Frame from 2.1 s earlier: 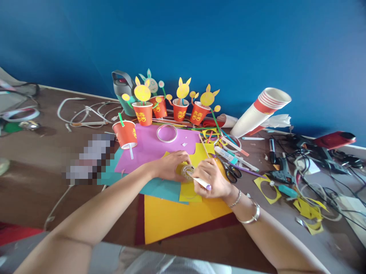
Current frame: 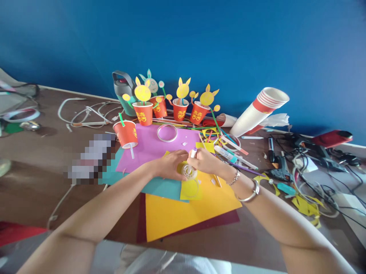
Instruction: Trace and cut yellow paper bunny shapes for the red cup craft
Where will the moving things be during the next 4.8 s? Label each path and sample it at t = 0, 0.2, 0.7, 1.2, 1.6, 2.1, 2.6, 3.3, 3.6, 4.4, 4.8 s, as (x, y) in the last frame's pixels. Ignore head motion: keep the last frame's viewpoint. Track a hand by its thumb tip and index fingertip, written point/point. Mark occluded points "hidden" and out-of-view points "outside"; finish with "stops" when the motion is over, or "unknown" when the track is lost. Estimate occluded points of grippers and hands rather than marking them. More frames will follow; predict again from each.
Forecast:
white marker with purple end: (192, 158) (190, 157) (185, 160) (182, 177) (194, 183) (199, 182) (199, 182) (208, 162) (205, 163) (205, 161) (209, 160)
left hand: (185, 180)/(192, 163) (186, 180)/(193, 161) (185, 179)/(192, 164) (181, 173)/(187, 167) (185, 178)/(190, 166) (185, 180)/(189, 166) (185, 179)/(190, 166) (186, 180)/(190, 165) (186, 180)/(190, 165) (187, 177)/(191, 162) (190, 178)/(192, 164)
right hand: (190, 161)/(195, 166) (189, 160)/(196, 166) (184, 166)/(188, 169) (178, 177)/(183, 174) (190, 182)/(191, 181) (195, 178)/(193, 180) (195, 179)/(193, 181) (205, 165)/(198, 162) (207, 171)/(194, 162) (207, 175)/(196, 160) (208, 173)/(199, 158)

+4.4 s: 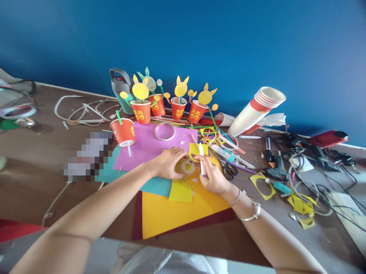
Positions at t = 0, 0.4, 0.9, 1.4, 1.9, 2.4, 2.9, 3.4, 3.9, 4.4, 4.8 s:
white marker with purple end: (202, 160) (206, 158) (204, 159) (204, 159) (203, 160) (201, 163) (201, 163) (215, 164) (203, 173) (201, 177) (201, 179)
right hand: (204, 173)/(193, 159) (205, 172)/(196, 156) (205, 171)/(195, 158) (204, 172)/(193, 158) (202, 171)/(193, 159) (195, 174)/(191, 160) (195, 174)/(190, 159) (207, 162)/(199, 155) (198, 171)/(197, 173) (198, 173)/(195, 174) (197, 176)/(193, 176)

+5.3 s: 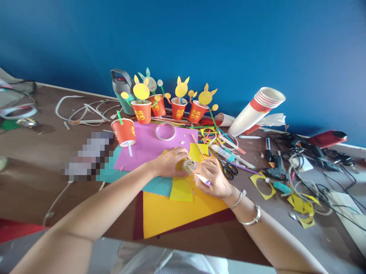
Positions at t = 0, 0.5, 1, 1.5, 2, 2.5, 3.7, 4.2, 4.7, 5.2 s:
white marker with purple end: (202, 179) (203, 167) (203, 161) (203, 173) (202, 168) (193, 154) (193, 180) (201, 176) (194, 179) (217, 150)
right hand: (198, 175)/(194, 176) (199, 166)/(198, 170) (200, 160)/(201, 165) (198, 170)/(197, 173) (199, 167)/(198, 172) (190, 154)/(195, 160) (189, 175)/(190, 176) (196, 174)/(194, 176) (192, 176)/(192, 176) (208, 151)/(202, 150)

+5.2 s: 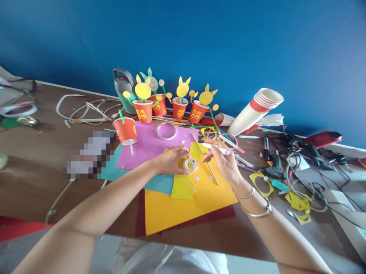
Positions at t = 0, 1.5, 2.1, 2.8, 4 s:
white marker with purple end: (217, 149) (215, 136) (212, 145) (201, 153) (193, 149)
small clear tape roll: (190, 165) (201, 146) (211, 146) (207, 144) (202, 144)
irregularly cut yellow paper: (185, 179) (178, 139) (208, 133) (195, 146) (182, 143)
left hand: (187, 173)/(189, 161) (175, 139)/(170, 127) (196, 128)/(189, 118) (186, 143)/(183, 139) (173, 139)/(170, 136)
right hand: (209, 149)/(203, 148) (198, 151)/(199, 140) (205, 149)/(209, 144) (193, 161)/(192, 157) (199, 158)/(198, 151)

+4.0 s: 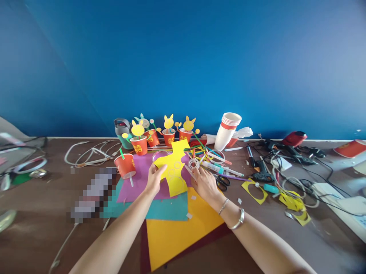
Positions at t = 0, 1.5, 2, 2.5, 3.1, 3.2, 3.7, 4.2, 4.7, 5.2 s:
white marker with purple end: (189, 170) (195, 175) stops
irregularly cut yellow paper: (174, 167) (177, 173) (177, 174) (177, 174) (175, 185) (177, 184) stops
white pen with pink trim: hidden hidden hidden hidden (209, 146) (210, 146) (208, 149) (207, 151) (203, 153) (215, 165)
left hand: (168, 164)/(165, 162) (168, 167)/(164, 162) (168, 167)/(164, 162) (167, 166)/(163, 161) (164, 174)/(164, 169) (166, 178)/(167, 173) (172, 192)/(177, 191) (173, 190)/(178, 192) (175, 190)/(179, 191) (174, 193)/(179, 187)

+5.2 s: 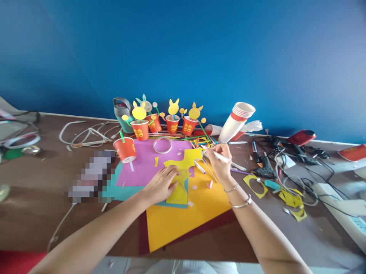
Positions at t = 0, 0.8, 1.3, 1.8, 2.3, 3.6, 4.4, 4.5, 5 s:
white pen with pink trim: (220, 157) (199, 167) stops
right hand: (207, 149)/(214, 154) (185, 165)/(193, 170) stops

